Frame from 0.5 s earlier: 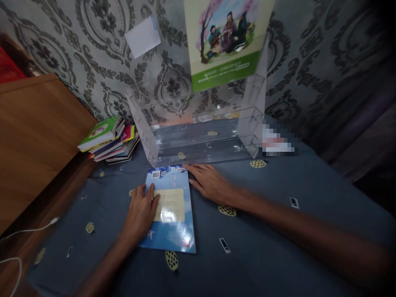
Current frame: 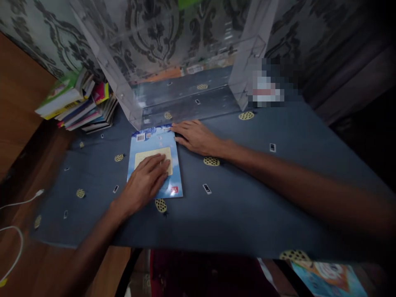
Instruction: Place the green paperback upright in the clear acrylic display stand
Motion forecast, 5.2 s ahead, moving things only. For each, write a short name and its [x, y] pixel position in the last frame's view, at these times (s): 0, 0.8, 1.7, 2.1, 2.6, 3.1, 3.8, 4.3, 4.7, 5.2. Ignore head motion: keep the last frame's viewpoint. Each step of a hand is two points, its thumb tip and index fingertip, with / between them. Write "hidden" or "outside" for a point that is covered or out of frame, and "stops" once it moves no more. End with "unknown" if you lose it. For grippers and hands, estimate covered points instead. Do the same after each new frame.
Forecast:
left hand: [166, 174]/[173, 163] [172, 197]/[182, 187] [169, 195]/[183, 187] [170, 197]/[181, 188] [168, 200]/[180, 186] [173, 158]/[180, 143] [176, 170]/[184, 154] [159, 212]/[172, 195] [128, 215]/[134, 198] [134, 157]/[137, 147]
right hand: [174, 138]/[169, 131] [192, 184]/[173, 172] [194, 185]/[174, 171] [194, 188]/[173, 179] [189, 208]/[179, 204] [192, 210]/[181, 209] [192, 209]/[181, 208] [190, 209]/[174, 208] [188, 210]/[172, 207] [191, 206]/[172, 206]

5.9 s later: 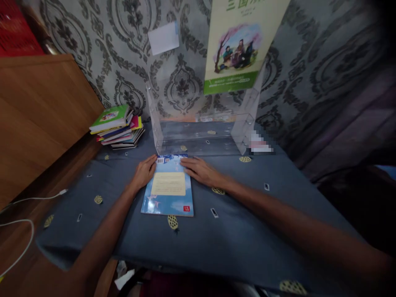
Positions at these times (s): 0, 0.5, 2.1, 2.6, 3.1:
blue paperback book: [169, 184] [169, 184] [190, 170] [206, 170] [206, 169]
right hand: [184, 170]/[178, 165] [186, 238]/[175, 210] [222, 163]/[211, 156] [223, 180]/[230, 160] [218, 182]/[229, 161]

